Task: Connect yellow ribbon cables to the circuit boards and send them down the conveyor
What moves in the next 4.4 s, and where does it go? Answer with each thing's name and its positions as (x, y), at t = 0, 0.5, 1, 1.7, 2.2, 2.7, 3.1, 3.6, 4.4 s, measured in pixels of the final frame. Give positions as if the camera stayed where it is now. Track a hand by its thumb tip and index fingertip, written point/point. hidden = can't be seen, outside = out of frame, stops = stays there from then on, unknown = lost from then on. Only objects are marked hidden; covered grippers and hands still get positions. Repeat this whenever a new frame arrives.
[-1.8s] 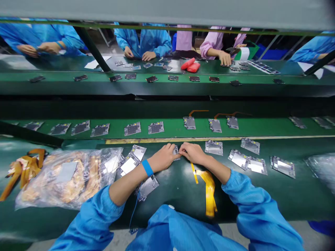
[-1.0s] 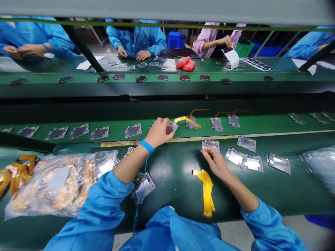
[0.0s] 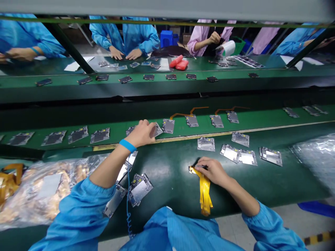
circuit board: (156, 130) (169, 155) (169, 155) (169, 154) (169, 154) (169, 154) (169, 153) (185, 125) (185, 125)
circuit board: (130, 130) (130, 130) (130, 130) (130, 130) (130, 130) (130, 130) (130, 130) (144, 134) (164, 138)
yellow ribbon cable: (203, 181) (192, 177) (186, 169) (184, 166) (184, 166) (186, 167) (185, 160) (187, 112) (187, 112)
left hand: (152, 137)/(155, 127) (166, 163)/(172, 154) (168, 160)/(171, 157) (169, 160)/(171, 157) (170, 160)/(176, 156) (169, 160)/(175, 154) (167, 159)/(170, 151) (164, 133)/(164, 124) (159, 145)/(162, 133)
right hand: (196, 167)/(195, 170) (184, 159)/(187, 162) (180, 152)/(182, 156) (178, 151)/(178, 154) (177, 150)/(178, 152) (178, 151)/(177, 153) (185, 147)/(185, 150) (200, 159)/(201, 157) (196, 167)/(195, 170)

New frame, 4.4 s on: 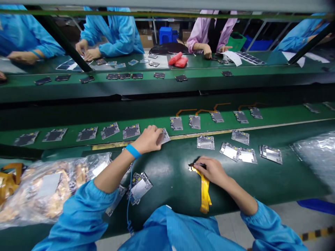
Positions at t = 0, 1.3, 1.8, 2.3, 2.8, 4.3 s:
circuit board: (163, 137) (167, 151) (167, 151) (168, 151) (168, 150) (190, 122)
circuit board: (131, 131) (131, 131) (131, 131) (131, 131) (131, 131) (166, 127)
yellow ribbon cable: (203, 180) (182, 165) (182, 163) (182, 163) (182, 163) (193, 111)
left hand: (158, 144)/(161, 132) (165, 156)/(168, 153) (166, 156)/(168, 154) (166, 156)/(168, 154) (168, 157)/(176, 152) (165, 132)/(167, 123)
right hand: (195, 165)/(195, 168) (179, 148)/(179, 151) (179, 149)/(179, 151) (179, 149)/(178, 151) (178, 148)/(177, 150) (199, 160)/(199, 162)

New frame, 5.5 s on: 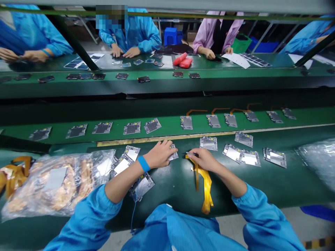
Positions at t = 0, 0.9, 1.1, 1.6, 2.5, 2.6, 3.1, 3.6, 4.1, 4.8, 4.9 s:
circuit board: (172, 153) (172, 152) (171, 152) (171, 152) (173, 152) (174, 150) (188, 119) (194, 120) stops
circuit board: (152, 125) (152, 125) (152, 125) (152, 125) (152, 125) (152, 125) (165, 125) (175, 125) (171, 153) stops
yellow ribbon cable: (196, 172) (188, 166) (188, 166) (188, 165) (191, 163) (191, 157) (191, 106) (201, 107) stops
yellow ribbon cable: hidden hidden hidden hidden hidden hidden hidden (205, 182) (204, 177) (195, 171) (192, 170)
yellow ribbon cable: hidden hidden hidden hidden hidden hidden hidden hidden (198, 181) (190, 174) (188, 173)
left hand: (168, 158)/(176, 151) (169, 158)/(173, 154) (170, 157)/(172, 155) (170, 158)/(178, 153) (168, 158)/(176, 151) (168, 156)/(174, 148) (179, 129)/(177, 120) (169, 132)/(171, 122) (167, 158)/(173, 149) (168, 158)/(170, 156) (167, 158)/(170, 156)
right hand: (187, 155)/(189, 160) (181, 149)/(181, 152) (180, 150)/(180, 152) (180, 150)/(178, 151) (181, 147)/(180, 149) (187, 142)/(185, 144) (205, 154)/(205, 153) (197, 169)/(199, 169) (191, 161)/(192, 163) (182, 156)/(183, 158) (180, 154)/(180, 155)

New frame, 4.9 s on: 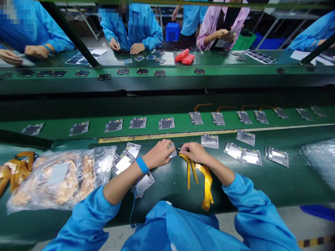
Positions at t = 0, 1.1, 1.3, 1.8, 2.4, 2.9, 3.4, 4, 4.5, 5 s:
yellow ribbon cable: (193, 167) (193, 161) (193, 162) (195, 164) (189, 165) (188, 165) (187, 164) (187, 163) (190, 164) (190, 165)
yellow ribbon cable: (188, 171) (189, 164) (190, 166) (195, 171) stops

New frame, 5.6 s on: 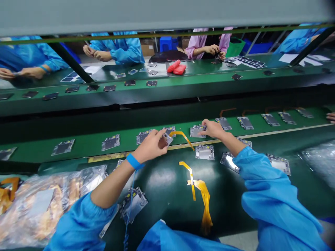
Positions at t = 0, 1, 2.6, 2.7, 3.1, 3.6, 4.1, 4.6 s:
circuit board: (167, 137) (207, 130) stops
circuit board: (198, 131) (302, 192) (297, 192) stops
circuit board: (171, 130) (175, 129) (145, 169) stops
circuit board: (143, 137) hidden (164, 133) (166, 134) (169, 159) (172, 163) (178, 161) (179, 161)
yellow ribbon cable: (183, 135) (220, 120) stops
yellow ribbon cable: (192, 178) (192, 178) (192, 178) (192, 178) (193, 181) (190, 183) (202, 161) (199, 179)
left hand: (164, 147)/(165, 130) (170, 136)/(174, 124) (162, 136)/(166, 129) (164, 139)/(167, 131) (165, 166)/(169, 156) (169, 172)/(172, 161) (176, 171)/(183, 161) (175, 169)/(180, 164)
right hand: (199, 134)/(202, 126) (308, 189)/(317, 195) unknown

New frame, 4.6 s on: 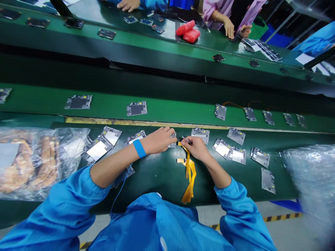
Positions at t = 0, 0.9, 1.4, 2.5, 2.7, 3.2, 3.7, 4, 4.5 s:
circuit board: (172, 140) (170, 139) (169, 138) (172, 135) (183, 108) (192, 106) stops
circuit board: (137, 108) (137, 108) (137, 108) (137, 108) (137, 108) (168, 110) (177, 134) (173, 143) (173, 142)
yellow ribbon cable: (188, 159) (185, 158) (184, 158) (188, 153) (203, 96) (201, 92) stops
yellow ribbon cable: hidden hidden hidden hidden hidden (191, 176) (195, 174) (194, 170) (192, 166)
left hand: (167, 146)/(172, 142) (167, 146)/(170, 142) (169, 144)/(177, 144) (170, 140)/(180, 131) (178, 115)/(181, 100) (162, 117)/(167, 107) (168, 138)/(176, 129) (167, 150)/(176, 142) (167, 150)/(174, 146)
right hand: (181, 143)/(182, 146) (180, 142)/(180, 144) (180, 141)/(180, 144) (194, 134)/(193, 138) (198, 144)/(198, 146) (189, 163)/(189, 163) (191, 157)/(190, 157) (186, 147)/(186, 152) (184, 145)/(185, 149)

